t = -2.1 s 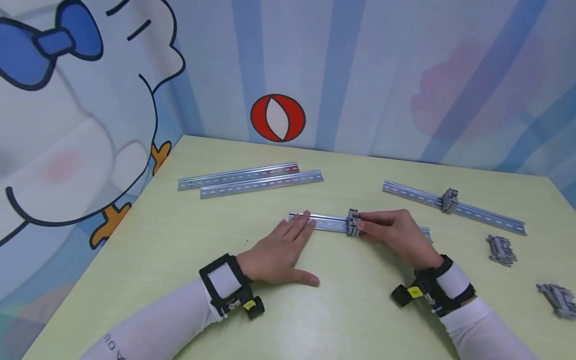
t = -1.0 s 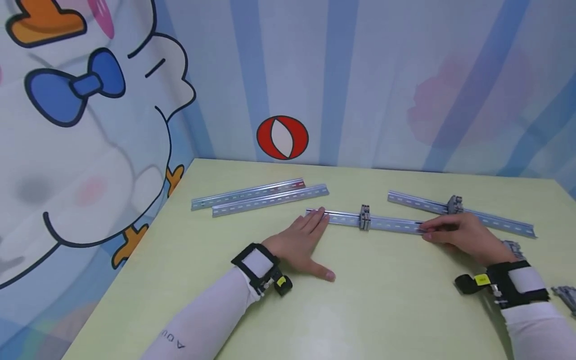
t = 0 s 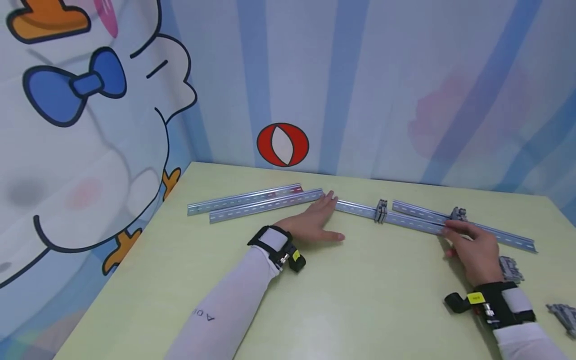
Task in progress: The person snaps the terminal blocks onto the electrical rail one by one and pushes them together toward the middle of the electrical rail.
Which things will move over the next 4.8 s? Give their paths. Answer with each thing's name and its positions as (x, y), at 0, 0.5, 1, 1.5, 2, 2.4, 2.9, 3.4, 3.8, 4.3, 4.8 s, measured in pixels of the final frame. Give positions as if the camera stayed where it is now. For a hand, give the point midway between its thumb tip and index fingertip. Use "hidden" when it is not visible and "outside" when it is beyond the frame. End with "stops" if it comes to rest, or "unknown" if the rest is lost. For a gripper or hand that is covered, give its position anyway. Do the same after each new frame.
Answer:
slotted metal rail: (267, 205) (267, 205) (266, 208) (267, 228) (321, 257) (366, 254) stops
gray terminal block: (508, 266) (508, 266) (508, 266) (508, 266) (508, 266) (508, 266) (509, 269) (509, 272) (507, 270) (474, 264) (445, 265)
left hand: (335, 214) (261, 213) (241, 227) (234, 255) (284, 278) (327, 275) (321, 271) unknown
right hand: (431, 222) (341, 219) (307, 192) (306, 210) (370, 245) (416, 252) (441, 243) (492, 275) (485, 256) (455, 251) (429, 253)

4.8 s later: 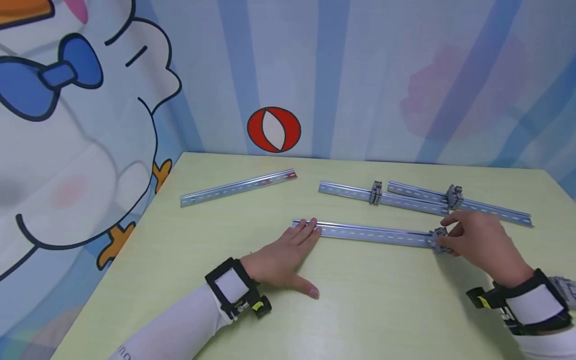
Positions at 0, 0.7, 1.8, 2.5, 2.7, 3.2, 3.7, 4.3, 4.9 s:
gray terminal block: (440, 240) (431, 235) (422, 236) (398, 232) (390, 233) (363, 230) (359, 229) stops
right hand: (424, 230) (419, 226) (414, 225) (392, 224) (384, 223) (359, 223) (354, 223) (358, 224) (404, 209)

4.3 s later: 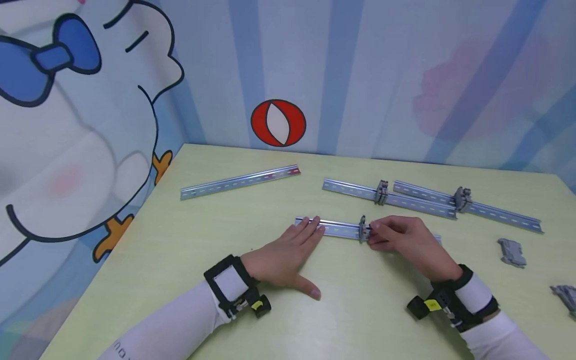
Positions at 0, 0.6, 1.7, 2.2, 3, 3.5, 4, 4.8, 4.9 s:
gray terminal block: (511, 251) hidden hidden hidden (479, 235) (448, 240) (441, 241) (436, 236) (436, 236)
right hand: (362, 224) (411, 211) unknown

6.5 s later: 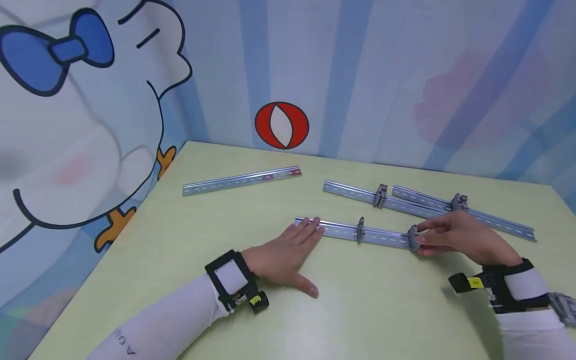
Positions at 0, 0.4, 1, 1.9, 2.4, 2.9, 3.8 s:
gray terminal block: (414, 239) (400, 236) (389, 234) (369, 231) stops
right hand: (408, 228) (395, 227) (384, 226) (365, 225) (361, 225) (360, 225) unknown

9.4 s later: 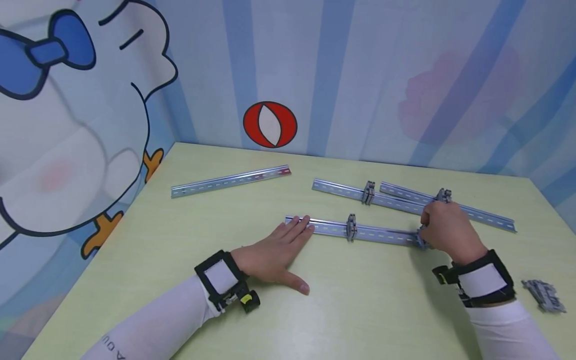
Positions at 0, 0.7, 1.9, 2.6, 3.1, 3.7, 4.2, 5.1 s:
gray terminal block: (422, 237) (422, 238) (424, 238) (418, 236) (409, 235) (398, 233) (388, 232) (361, 229)
right hand: (417, 227) (418, 223) (414, 228) (409, 226) (403, 226) (393, 225) (383, 223) (357, 222)

